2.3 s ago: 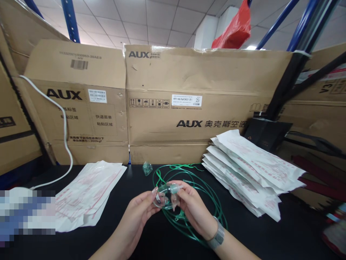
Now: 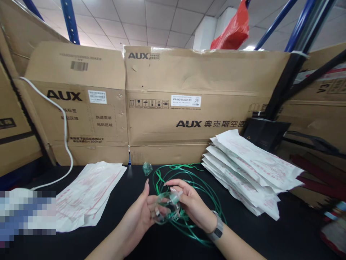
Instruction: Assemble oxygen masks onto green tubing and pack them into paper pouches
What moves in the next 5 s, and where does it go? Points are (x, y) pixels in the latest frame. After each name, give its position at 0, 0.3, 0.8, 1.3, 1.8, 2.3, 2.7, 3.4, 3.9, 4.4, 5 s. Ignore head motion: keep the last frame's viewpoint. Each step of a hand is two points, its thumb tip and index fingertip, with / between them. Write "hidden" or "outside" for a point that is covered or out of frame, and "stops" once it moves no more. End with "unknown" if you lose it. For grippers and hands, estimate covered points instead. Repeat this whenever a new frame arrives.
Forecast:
clear green oxygen mask: (168, 205) (162, 200) (145, 186) (148, 190) (151, 191) (152, 194) stops
green elastic strap: (160, 178) (160, 178) (160, 194) (165, 185) (164, 189) (162, 191) (163, 188) (165, 195) (164, 203) (161, 197) (162, 193)
left hand: (154, 186)/(167, 203) (157, 193)/(160, 195) (140, 180)/(141, 176) (143, 184)/(145, 179) (146, 184)/(149, 179) (147, 184)/(151, 182) (146, 185)/(149, 181) (148, 186)/(151, 182) (148, 185)/(151, 183) (144, 185)/(147, 181) (146, 186)/(149, 183)
right hand: (172, 190)/(167, 186) (170, 189)/(167, 189) (163, 207)/(158, 206) (182, 176)/(178, 171) (173, 184)/(174, 187) (166, 196)/(167, 204) (175, 196)/(166, 179) (168, 197)/(166, 191) (175, 183)/(169, 189) (167, 207)/(159, 198) (170, 202)/(161, 201)

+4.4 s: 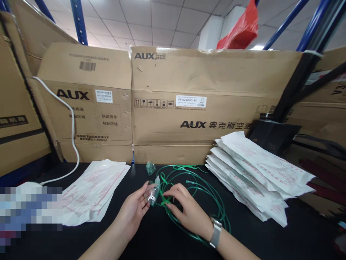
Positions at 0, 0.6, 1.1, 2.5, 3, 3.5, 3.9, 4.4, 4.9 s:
clear green oxygen mask: (154, 193) (155, 194) (155, 196) (165, 199) (165, 201) stops
green elastic strap: (164, 197) (165, 193) (167, 186) (164, 185) stops
left hand: (148, 184)/(150, 180) (150, 185)/(152, 182) (151, 186)/(154, 184) (165, 202)/(167, 193) (163, 201)/(168, 198) (163, 201)/(167, 198) (162, 202)/(168, 198) (162, 202)/(167, 199) (163, 204)/(170, 201)
right hand: (170, 208)/(162, 198) (173, 203)/(164, 201) (177, 192)/(171, 192) (170, 202)/(166, 207) (170, 203)/(166, 209) stops

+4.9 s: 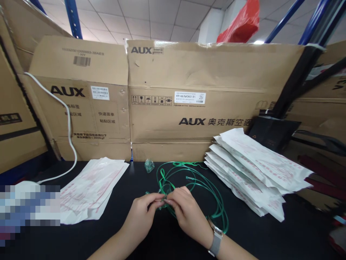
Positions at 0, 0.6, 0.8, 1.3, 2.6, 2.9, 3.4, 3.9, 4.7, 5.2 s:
clear green oxygen mask: (163, 201) (165, 203) (162, 212) (162, 219) (164, 220) (167, 219) (140, 170) (137, 168) (133, 165) (117, 165)
green elastic strap: (162, 184) (162, 185) (162, 185) (163, 195) (164, 200) (162, 195) (164, 181) (170, 172) (165, 170) (162, 175)
left hand: (162, 201)/(169, 198) (164, 197)/(168, 198) (163, 195)/(161, 207) (163, 197)/(159, 210) (162, 189)/(160, 203) (172, 207)/(168, 212) (139, 171)/(139, 173) (133, 168)/(132, 166) (135, 170)/(134, 166) (118, 167)/(115, 164)
right hand: (171, 199)/(167, 207) (171, 195)/(171, 200) (168, 198)/(170, 203) (167, 198)/(163, 197) (167, 205)/(168, 207) (167, 198)/(167, 195) (170, 190)/(170, 194) (186, 172)/(183, 175) (204, 168)/(202, 160) (202, 172)/(204, 167)

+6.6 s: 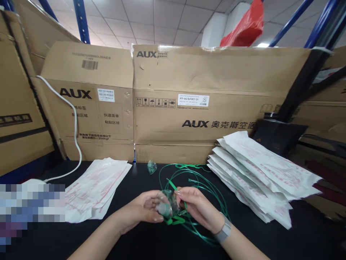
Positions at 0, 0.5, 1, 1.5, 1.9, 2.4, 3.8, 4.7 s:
clear green oxygen mask: (167, 205) (164, 199) (162, 200) (162, 201) (162, 202) (162, 202) (162, 202) (161, 207)
green elastic strap: (176, 217) (177, 216) (180, 220) (180, 221) (180, 222) (180, 222) (180, 223) (179, 228)
left hand: (165, 215)/(171, 205) (161, 186)/(164, 200) (159, 182)/(163, 198) (159, 182)/(165, 200) (158, 183)/(165, 201) (159, 183)/(164, 200) (159, 183)/(164, 202) (169, 199)/(162, 207)
right hand: (178, 192)/(179, 203) (182, 181)/(177, 184) (173, 192)/(172, 204) (171, 194)/(172, 205) (170, 196)/(170, 207) (169, 197)/(169, 208) (167, 199)/(168, 212) (164, 211)/(165, 224)

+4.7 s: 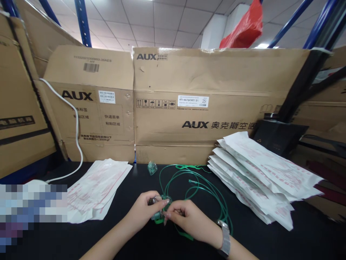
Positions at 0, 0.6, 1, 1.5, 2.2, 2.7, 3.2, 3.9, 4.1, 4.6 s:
left hand: (169, 200)/(162, 208) (167, 200)/(165, 209) (166, 197)/(166, 203) (166, 198)/(167, 203) (163, 195)/(164, 208) (164, 197)/(166, 210) (163, 195)/(164, 208) stops
right hand: (164, 212)/(165, 224) (164, 209)/(168, 219) (168, 199)/(173, 205) (170, 198)/(174, 206) (170, 200)/(171, 208) stops

